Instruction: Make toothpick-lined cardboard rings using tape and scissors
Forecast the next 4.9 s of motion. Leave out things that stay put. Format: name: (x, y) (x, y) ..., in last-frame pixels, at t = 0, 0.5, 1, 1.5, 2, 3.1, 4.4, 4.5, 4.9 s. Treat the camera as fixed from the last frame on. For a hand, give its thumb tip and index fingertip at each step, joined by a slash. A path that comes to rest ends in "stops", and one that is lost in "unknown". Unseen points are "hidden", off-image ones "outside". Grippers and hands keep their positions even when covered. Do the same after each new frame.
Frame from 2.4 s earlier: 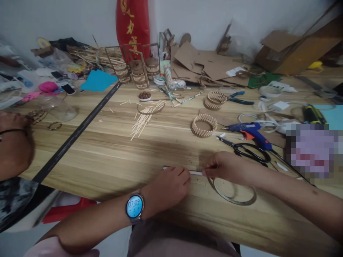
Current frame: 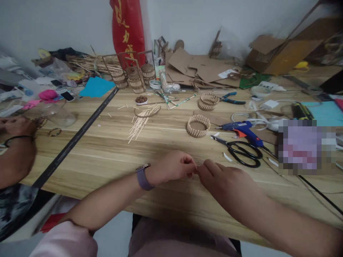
narrow cardboard strip: (195, 170) (191, 169) (191, 167) (194, 162) (192, 176) (190, 176) (186, 176) stops
thin roll of double-sided tape: (224, 191) (222, 198) (219, 192) (223, 190) hidden (259, 188) (233, 190) stops
left hand: (194, 166)/(191, 173) (185, 172)/(191, 171) (194, 178)/(190, 178) (192, 178)/(191, 181) (191, 187)/(187, 193) (192, 191)/(192, 190) (193, 188)/(199, 181) (193, 189)/(198, 183) (194, 190)/(195, 187)
right hand: (211, 176)/(205, 182) (200, 182)/(197, 179) (196, 183)/(194, 183) (200, 178)/(196, 178) unknown

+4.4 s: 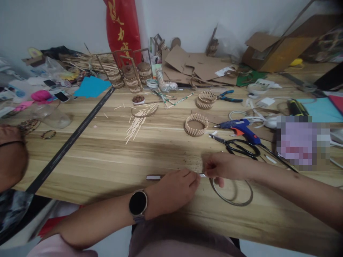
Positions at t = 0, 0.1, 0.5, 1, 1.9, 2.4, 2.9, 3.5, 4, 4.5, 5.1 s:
narrow cardboard strip: (185, 176) (185, 176) (185, 176) (185, 176) hidden hidden (173, 173) (171, 174) (171, 174) (171, 174) (175, 174)
thin roll of double-sided tape: (232, 188) (232, 189) (232, 189) (231, 190) (226, 186) (232, 191) (239, 197) (234, 197) (239, 196) (239, 202) (242, 194)
left hand: (192, 188)/(198, 180) (192, 188)/(197, 182) (193, 189)/(194, 186) (193, 189)/(193, 187) (198, 172)/(197, 179) (191, 157)/(190, 163) (190, 172)/(187, 175) (205, 178)/(203, 184) (208, 179)/(206, 187) (208, 184)/(206, 190) (200, 193)/(196, 194)
right hand: (208, 177)/(214, 180) (208, 177)/(214, 180) (208, 177)/(215, 181) (210, 176)/(215, 181) (205, 171)/(205, 177) (210, 180)/(208, 187) (212, 181)/(220, 184) (211, 180)/(213, 186) (217, 179)/(228, 187) (216, 188)/(223, 194) (218, 181)/(226, 185)

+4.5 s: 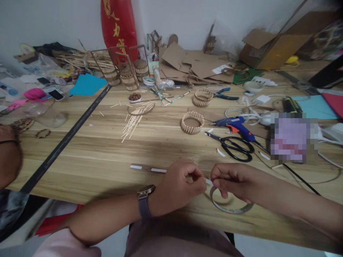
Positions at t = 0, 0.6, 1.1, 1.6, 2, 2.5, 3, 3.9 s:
narrow cardboard strip: (167, 171) (171, 172) (170, 172) (169, 172) (170, 172) (170, 172) (166, 175) (137, 177)
thin roll of double-sided tape: (232, 197) (235, 190) (230, 192) (230, 194) (228, 194) (227, 193) (223, 167) (220, 163)
left hand: (202, 180)/(200, 187) (195, 190)/(191, 190) (194, 189)/(197, 185) (194, 189)/(196, 186) (195, 190)/(196, 186) (196, 188)/(196, 187) (204, 172)/(207, 173) (203, 173)/(202, 179)
right hand: (209, 184)/(217, 190) (212, 177)/(221, 181) (209, 177)/(215, 182) (209, 175)/(213, 181) (209, 176)/(213, 180) (206, 176)/(213, 179) (211, 168)/(210, 172) (212, 174)/(207, 175)

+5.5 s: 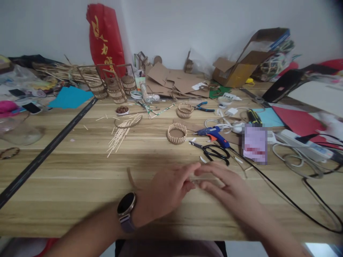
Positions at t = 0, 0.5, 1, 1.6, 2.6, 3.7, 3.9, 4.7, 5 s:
narrow cardboard strip: (133, 184) (172, 163) (168, 147) (160, 152) (170, 160) (162, 152) (163, 152) (164, 154) (165, 154)
black scissors: (210, 151) (210, 151) (210, 151) (210, 151) (218, 156) (186, 181) stops
left hand: (191, 183)/(199, 165) (168, 163)/(178, 153) (178, 174)/(181, 164) (159, 149)/(162, 140) (170, 157)/(166, 135) (167, 162)/(160, 137) (168, 163)/(161, 138) (168, 163)/(161, 138) (170, 161)/(157, 137)
right hand: (202, 175)/(199, 174) (184, 156)/(193, 163) (187, 151)/(191, 162) (182, 167)/(184, 173) (212, 156)/(210, 143) (178, 185)/(172, 181) (179, 184)/(171, 181) (176, 183)/(174, 183) (174, 182)/(174, 180)

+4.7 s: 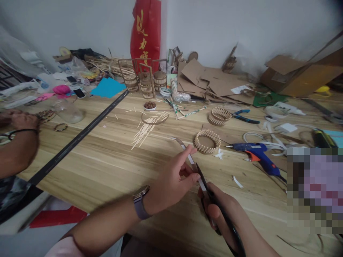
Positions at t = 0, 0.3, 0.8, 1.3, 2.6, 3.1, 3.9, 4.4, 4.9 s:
narrow cardboard strip: (193, 163) (196, 165) (195, 171) (196, 171) (201, 178) (201, 178) (195, 177) (202, 185) (202, 185)
left hand: (197, 176)/(191, 145) (201, 175)/(187, 142) (195, 161)/(190, 173) (197, 167)/(193, 177) (204, 182)/(201, 189) (205, 182)/(201, 188) (194, 164)/(188, 173) (198, 169)/(191, 178) (199, 168)/(192, 178)
right hand: (207, 205)/(197, 198) (201, 201)/(196, 195) (203, 212)/(200, 198) (210, 215)/(196, 197) (214, 210)/(201, 202) (212, 212)/(193, 193) (206, 215)/(197, 201) (210, 212)/(200, 200) (212, 217)/(203, 205)

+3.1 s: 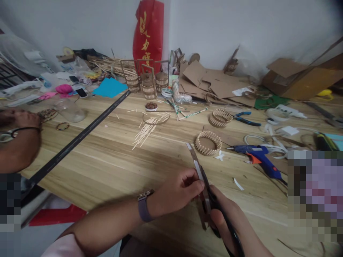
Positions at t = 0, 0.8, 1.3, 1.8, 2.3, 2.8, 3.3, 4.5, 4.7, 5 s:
narrow cardboard strip: (202, 179) (196, 178) (203, 186) (203, 187) (205, 191) (208, 198) (207, 197) (208, 201) (206, 202) (205, 203)
left hand: (206, 184)/(202, 190) (195, 165)/(189, 174) (199, 170)/(192, 180) (200, 170)/(193, 179) (203, 174)/(193, 183) (207, 178)/(196, 185) (201, 172)/(193, 179) (204, 177)/(196, 183) (194, 166)/(190, 175) (195, 167)/(190, 174)
right hand: (212, 213)/(194, 194) (206, 217)/(197, 203) (211, 214)/(201, 201) (213, 219)/(203, 207) (210, 217)/(201, 203) (211, 213)/(198, 199) (212, 217)/(202, 206) (211, 217)/(200, 203) (206, 219)/(200, 207) (204, 217)/(200, 206)

